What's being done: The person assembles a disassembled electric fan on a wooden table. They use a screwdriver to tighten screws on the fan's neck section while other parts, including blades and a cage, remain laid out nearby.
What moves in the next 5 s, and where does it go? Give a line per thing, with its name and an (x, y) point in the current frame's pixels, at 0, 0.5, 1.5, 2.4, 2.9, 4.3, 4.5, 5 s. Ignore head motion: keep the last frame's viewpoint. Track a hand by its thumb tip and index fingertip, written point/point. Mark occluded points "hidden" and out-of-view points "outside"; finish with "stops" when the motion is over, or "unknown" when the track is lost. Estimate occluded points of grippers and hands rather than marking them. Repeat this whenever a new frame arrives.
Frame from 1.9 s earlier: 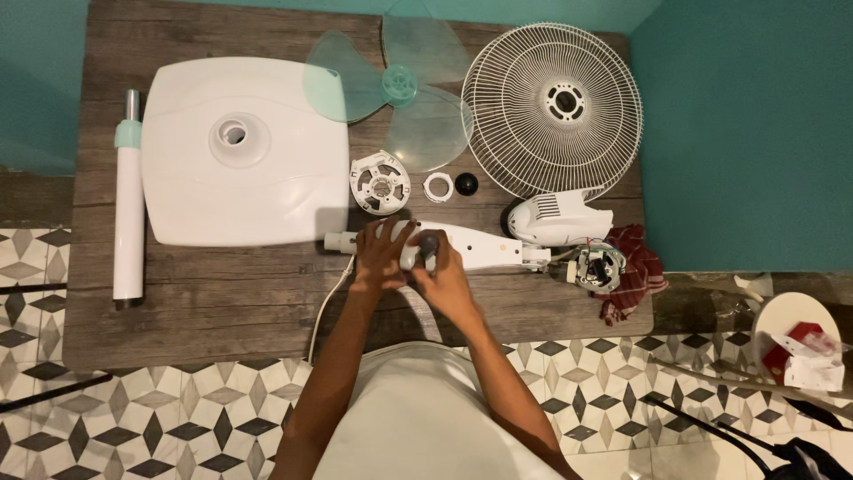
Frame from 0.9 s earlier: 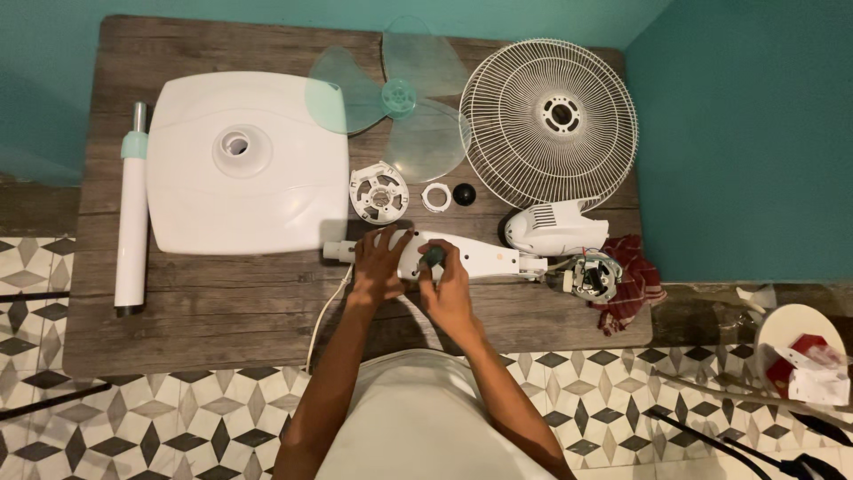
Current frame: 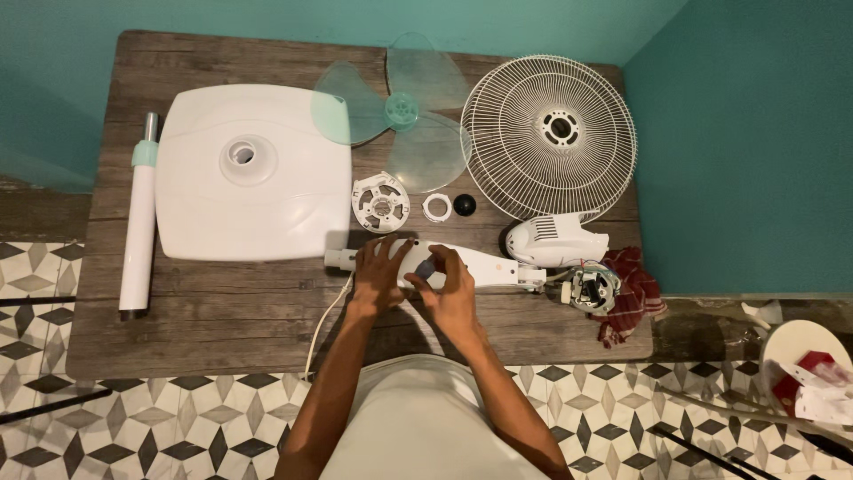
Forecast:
right hand: (408, 277)/(433, 248) (411, 272)/(420, 262) (422, 270)/(422, 243) (402, 276)/(429, 252) (404, 279)/(409, 272) (417, 264)/(430, 243) (411, 272)/(416, 259) (409, 266)/(425, 239)

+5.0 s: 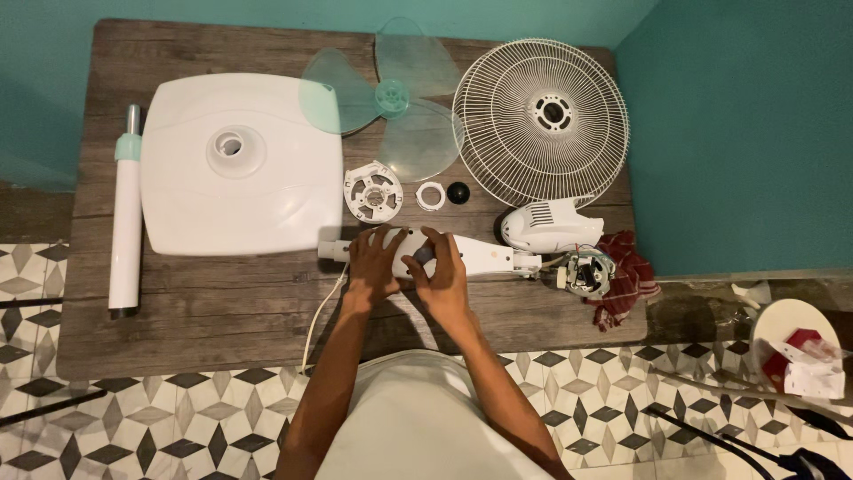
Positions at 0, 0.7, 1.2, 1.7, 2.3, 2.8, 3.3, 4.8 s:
right hand: (407, 259)/(423, 231) (405, 262)/(415, 241) (408, 261)/(418, 255) (415, 255)/(431, 234) (404, 256)/(407, 254) (406, 265)/(434, 242) (406, 260)/(416, 255) (400, 260)/(422, 250)

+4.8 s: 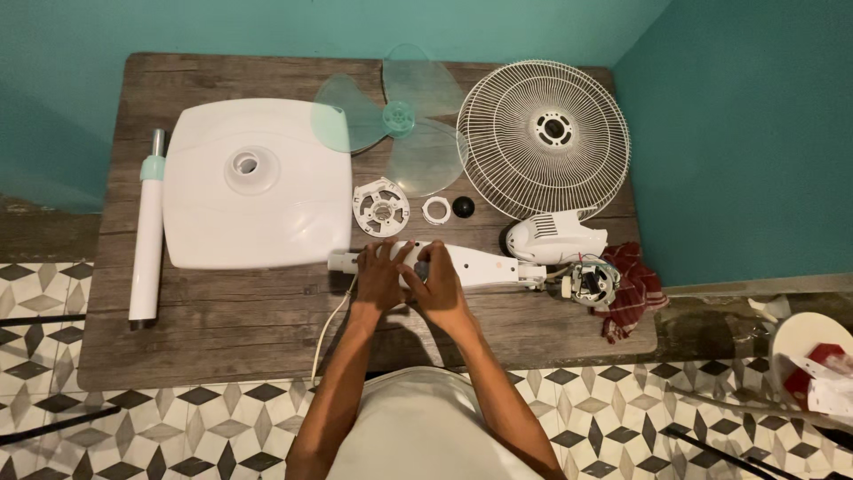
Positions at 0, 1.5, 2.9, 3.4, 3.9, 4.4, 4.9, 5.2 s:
green-handled screwdriver: (422, 271) (426, 266) (425, 267) (431, 275) (435, 270) (431, 243) (455, 225) (523, 306)
right hand: (403, 268)/(424, 259) (413, 273)/(423, 244) (405, 258)/(415, 270) (411, 273)/(421, 284) (419, 257)/(425, 275) (412, 236)/(416, 247) (436, 220)/(439, 226) (531, 282)/(523, 292)

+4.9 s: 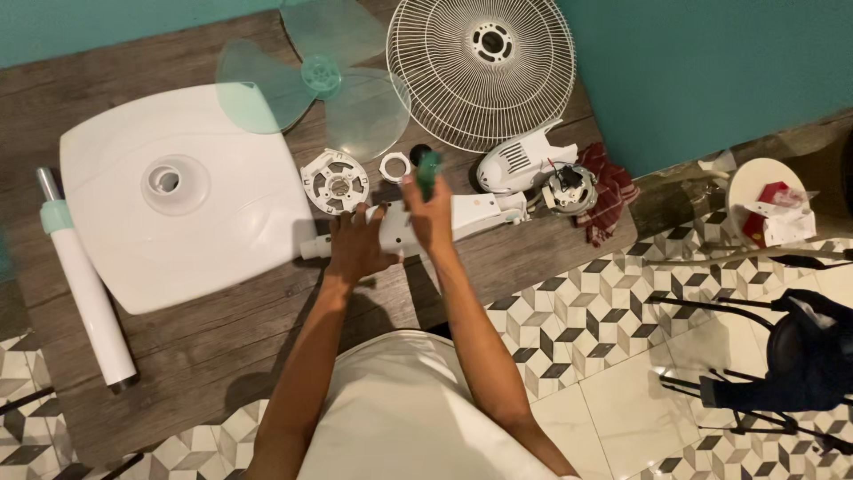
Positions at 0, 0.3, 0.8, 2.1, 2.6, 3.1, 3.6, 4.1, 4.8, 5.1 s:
green-handled screwdriver: (426, 177) (508, 233) (492, 230) (496, 230) (498, 229) (503, 234) (515, 219) (438, 210) (413, 216) (406, 217)
left hand: (401, 261)/(384, 206) (402, 264)/(384, 205) (400, 261)/(383, 203) (392, 214)/(378, 210) (401, 226)/(381, 224) (404, 225)/(381, 206) (401, 224)/(380, 208) stops
right hand: (407, 178)/(410, 183) (511, 208)/(504, 219) (490, 204)/(485, 211) (494, 208)/(487, 214) (498, 205)/(493, 210) (516, 211)/(500, 216) (535, 195)/(528, 204) (439, 187)/(445, 200) (390, 216)/(410, 205) (390, 221)/(409, 196)

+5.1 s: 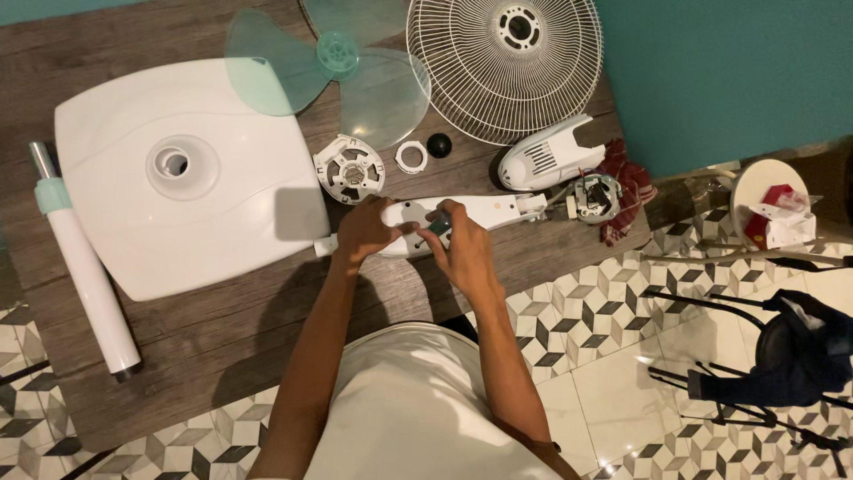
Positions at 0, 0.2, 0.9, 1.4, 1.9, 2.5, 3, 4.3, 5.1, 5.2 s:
right hand: (419, 230)/(442, 205) (419, 230)/(438, 208) (416, 224)/(431, 212) (433, 229)/(437, 201) (416, 213)/(428, 210) (426, 224)/(430, 206) (410, 217)/(425, 205) (409, 230)/(435, 190) (414, 223)/(426, 204) (421, 231)/(431, 193)

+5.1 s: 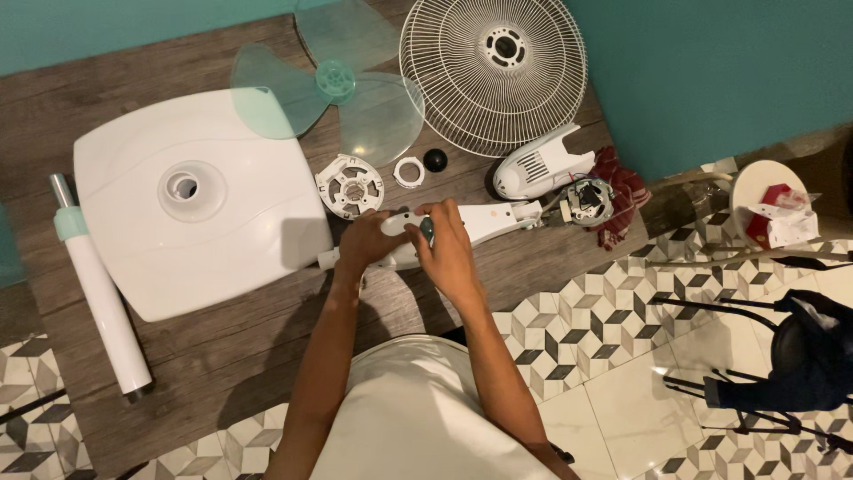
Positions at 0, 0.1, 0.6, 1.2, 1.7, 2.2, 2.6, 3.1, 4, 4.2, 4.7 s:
right hand: (408, 229)/(419, 210) (415, 235)/(422, 198) (412, 232)/(422, 231) (414, 229)/(432, 197) (419, 233)/(418, 218) (407, 228)/(432, 200) (425, 233)/(429, 210) (413, 225)/(431, 202) (416, 236)/(428, 224) (412, 231)/(426, 208) (414, 232)/(426, 221)

